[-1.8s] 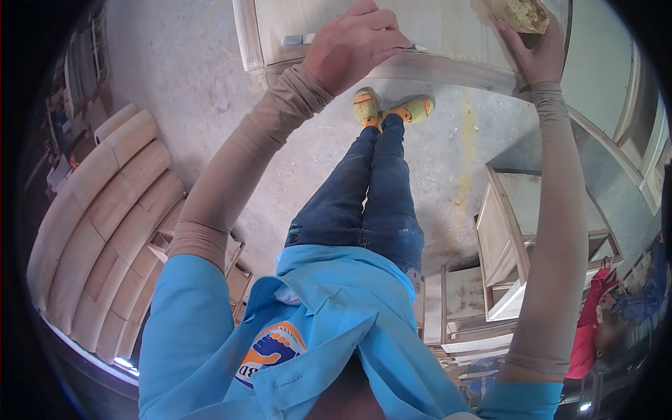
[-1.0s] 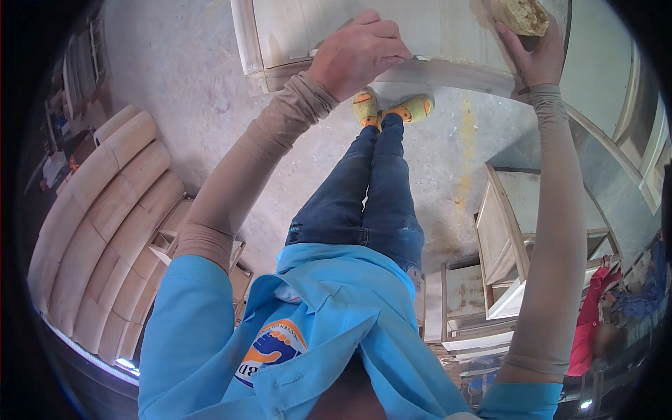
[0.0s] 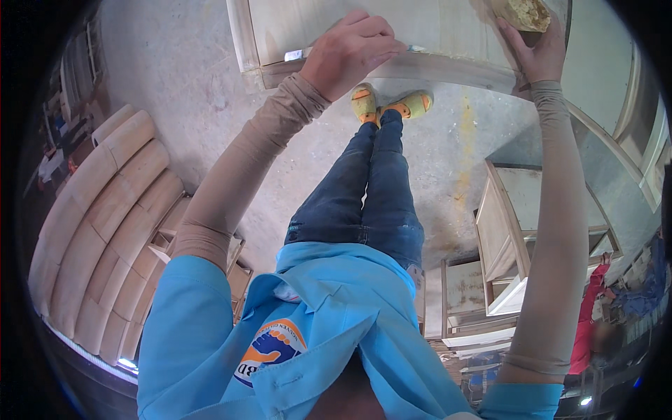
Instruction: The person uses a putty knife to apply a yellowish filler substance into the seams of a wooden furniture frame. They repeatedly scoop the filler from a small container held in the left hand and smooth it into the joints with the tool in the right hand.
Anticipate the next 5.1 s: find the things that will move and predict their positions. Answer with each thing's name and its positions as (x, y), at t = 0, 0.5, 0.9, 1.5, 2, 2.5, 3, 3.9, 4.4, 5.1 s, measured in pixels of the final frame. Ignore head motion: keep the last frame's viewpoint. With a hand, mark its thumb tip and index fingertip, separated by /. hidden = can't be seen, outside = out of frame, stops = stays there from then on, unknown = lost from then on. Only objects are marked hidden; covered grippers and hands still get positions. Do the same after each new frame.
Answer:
slim metal putty knife: (412, 48) (414, 53) (413, 52) (326, 28) (295, 23) (397, 47) (425, 60) (400, 69) (399, 69) (409, 70)
small container of yellowish filler: (524, 16) (523, 16) (524, 16) (524, 17) (525, 12) outside outside outside outside outside
left hand: (388, 53)/(397, 49) (392, 61)/(402, 57) (397, 59)/(406, 55) (410, 54)/(406, 53) (385, 47)/(379, 49) (388, 53)/(393, 47) (410, 64)/(416, 57) (393, 80)/(394, 70) (397, 79)/(391, 70) (410, 80)/(404, 70)
right hand: (502, 27)/(532, 1) (504, 28)/(533, 2) (504, 27)/(534, 2) (503, 27)/(533, 0) (505, 21)/(532, 3) outside outside outside outside outside

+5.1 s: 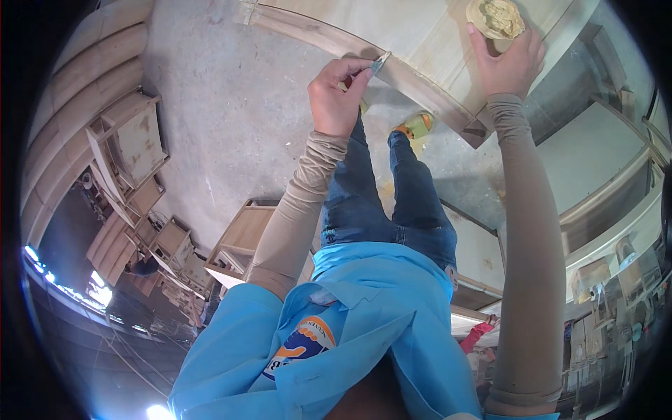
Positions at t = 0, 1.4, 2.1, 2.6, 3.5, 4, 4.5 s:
slim metal putty knife: (376, 66) (432, 109) (377, 43) (384, 52) (391, 52) (382, 49) (380, 47)
small container of yellowish filler: (496, 20) (497, 25) (500, 29) (505, 32) (501, 38) stops
left hand: (371, 75)/(371, 64) (424, 112)/(427, 102) (354, 52)/(363, 44) (361, 62)/(375, 55) (368, 58)/(381, 53) (354, 52)/(372, 50) (353, 51)/(372, 48)
right hand: (468, 27)/(513, 20) (474, 30)/(515, 16) (478, 32)/(515, 13) stops

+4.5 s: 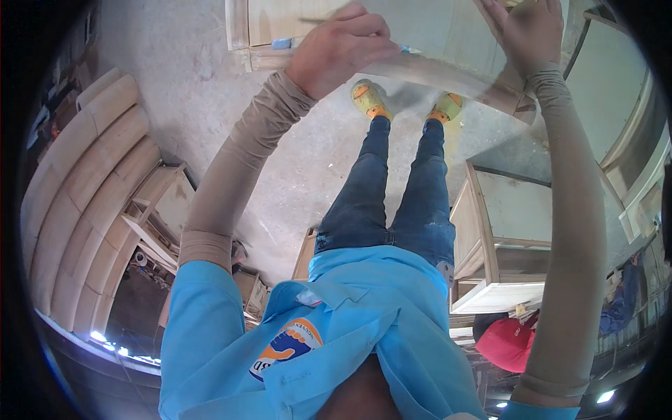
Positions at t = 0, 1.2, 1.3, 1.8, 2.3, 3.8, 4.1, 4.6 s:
slim metal putty knife: (404, 49) (396, 48) (394, 47) (383, 36) (402, 53) (389, 45) outside outside
small container of yellowish filler: (511, 3) hidden hidden hidden (518, 14) outside outside (470, 1)
left hand: (378, 62)/(396, 53) (383, 47)/(376, 38) (380, 48)/(371, 38) (373, 43)/(374, 35) (383, 55)/(388, 52) (369, 47)/(377, 37) (354, 2)/outside outside
right hand: (490, 5)/outside (490, 4)/outside (489, 4)/outside (491, 4)/outside (493, 4)/outside (491, 7)/outside (480, 10)/outside (454, 27)/outside

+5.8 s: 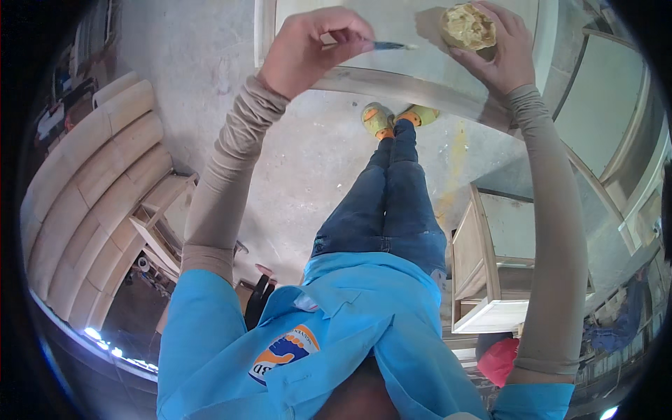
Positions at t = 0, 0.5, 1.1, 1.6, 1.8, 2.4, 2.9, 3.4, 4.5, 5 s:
slim metal putty knife: (382, 45) (394, 75) (399, 77) (382, 70) (390, 75) (382, 75) (373, 72) (379, 68) (374, 86) (374, 92)
left hand: (369, 50)/(372, 44) (380, 83)/(384, 75) (385, 81)/(389, 77) (367, 78)/(372, 72) (373, 82)/(380, 77) (369, 83)/(373, 77) (361, 77)/(364, 72) (357, 78)/(367, 71) (369, 97)/(375, 85) (372, 103)/(367, 92)

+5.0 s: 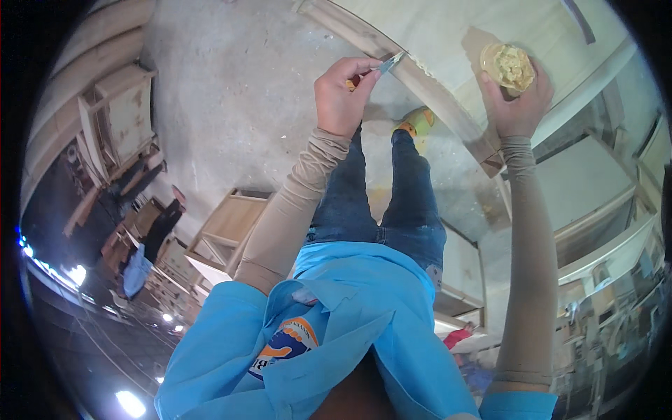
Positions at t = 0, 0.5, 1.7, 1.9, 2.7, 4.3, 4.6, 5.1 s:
slim metal putty knife: (385, 66) (398, 69) (401, 71) (421, 88) (394, 61) (402, 50) (396, 46) (397, 42)
left hand: (378, 74)/(379, 63) (390, 76)/(392, 66) (396, 78)/(398, 69) (409, 89)/(412, 81) (384, 68)/(388, 60) (381, 49)/(392, 46) (374, 46)/(384, 44) (371, 41)/(384, 37)

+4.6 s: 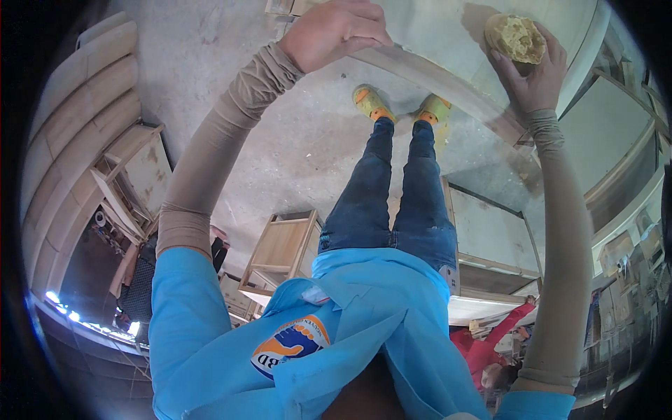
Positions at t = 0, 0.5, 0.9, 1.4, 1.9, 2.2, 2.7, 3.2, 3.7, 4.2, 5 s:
slim metal putty knife: (396, 46) (395, 41) (396, 49) (407, 46) outside (384, 0) (391, 3) (400, 13) (392, 12) (367, 3) (379, 37)
left hand: (374, 52)/(383, 47) (369, 47)/(380, 40) (363, 53)/(381, 45) (379, 43)/(399, 40) (431, 61)/(428, 59) (440, 67)/(432, 63) (443, 68)/(440, 65) (450, 79)/(446, 75) (441, 81)/(435, 76) (419, 66)/(410, 63) (371, 29)/(360, 29)

